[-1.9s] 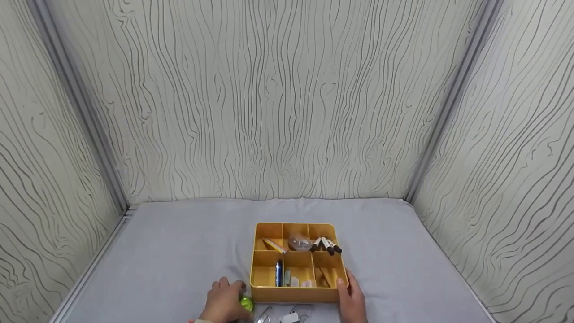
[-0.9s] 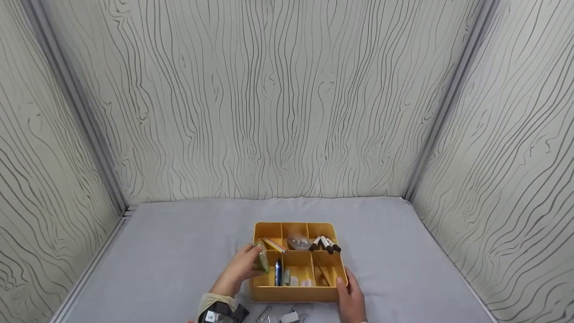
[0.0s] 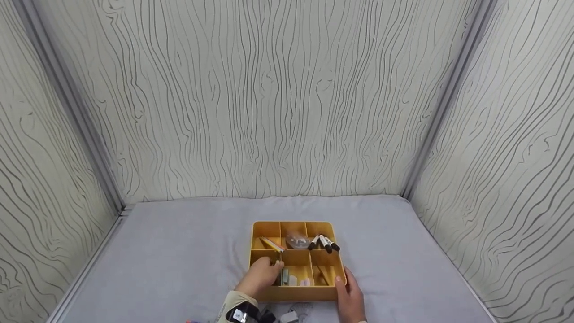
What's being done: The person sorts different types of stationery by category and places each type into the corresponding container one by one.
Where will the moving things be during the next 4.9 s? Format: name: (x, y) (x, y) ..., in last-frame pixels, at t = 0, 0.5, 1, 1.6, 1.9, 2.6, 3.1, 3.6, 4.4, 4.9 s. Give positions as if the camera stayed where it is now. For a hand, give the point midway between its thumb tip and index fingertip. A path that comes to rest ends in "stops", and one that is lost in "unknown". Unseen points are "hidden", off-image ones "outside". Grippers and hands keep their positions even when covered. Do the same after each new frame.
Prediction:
green correction tape: (263, 260) (264, 259) (267, 265) (270, 272) stops
white eraser: (288, 317) (288, 317) (288, 317) (288, 317) (291, 317) (298, 317) (298, 268) (292, 280) (292, 280) hidden
left hand: (286, 272) (275, 272) (280, 277) (299, 295) outside outside (301, 279) outside unknown

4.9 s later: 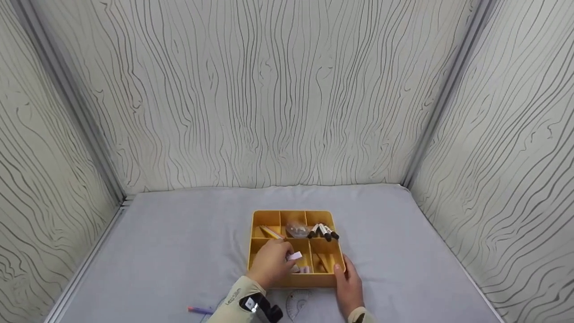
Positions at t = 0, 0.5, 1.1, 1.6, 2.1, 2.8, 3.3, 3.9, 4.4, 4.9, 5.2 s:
clear protractor: (299, 306) hidden hidden hidden hidden (316, 255) (317, 260) hidden hidden hidden hidden
clear plastic ruler: hidden hidden (263, 304) (263, 304) hidden hidden hidden hidden hidden (296, 288) (304, 247)
left hand: (300, 267) (310, 290) (312, 316) (310, 314) (316, 305) (318, 261) (316, 262) outside outside (297, 297) (310, 260)

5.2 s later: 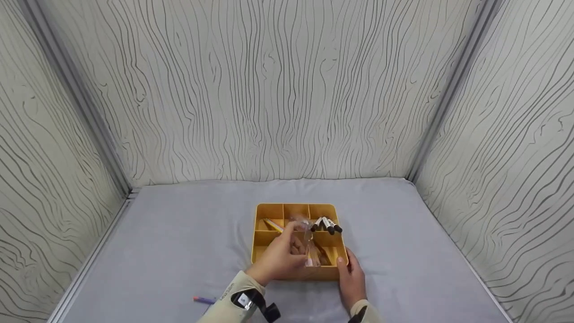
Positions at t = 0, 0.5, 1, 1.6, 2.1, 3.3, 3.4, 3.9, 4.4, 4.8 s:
clear plastic ruler: (307, 240) (314, 241) (317, 242) (324, 248) stops
blue pencil with orange end: (205, 301) (205, 301) (205, 301) (205, 301) (232, 305) (260, 222) (262, 225) (271, 225) stops
left hand: (313, 253) (317, 234) (320, 239) (309, 263) (232, 312) (273, 231) (277, 235) (281, 240) (268, 248) (243, 307)

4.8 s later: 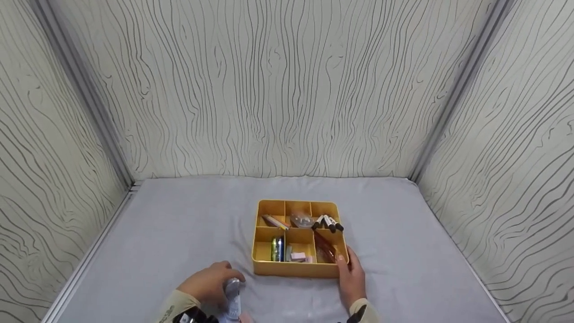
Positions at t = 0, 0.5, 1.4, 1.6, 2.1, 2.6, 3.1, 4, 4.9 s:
clear set square: (232, 307) (232, 307) (224, 306) (224, 307) (232, 290) (232, 289) (240, 286) (312, 250) (327, 252)
left hand: (243, 302) (238, 308) (222, 311) (220, 309) (237, 290) (238, 287) (242, 281) (325, 250) (256, 259)

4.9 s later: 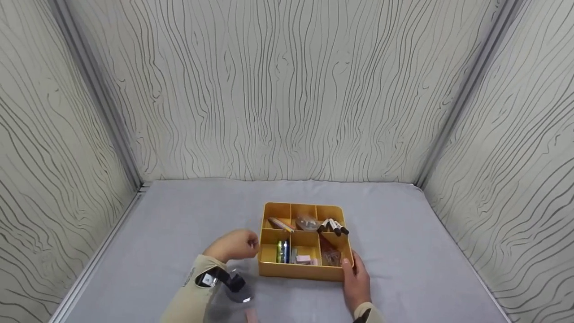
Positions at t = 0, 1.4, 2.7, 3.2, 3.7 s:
clear bluish protractor: (240, 291) (272, 270) (331, 258) stops
left hand: (262, 260) (281, 270) (266, 322) outside unknown

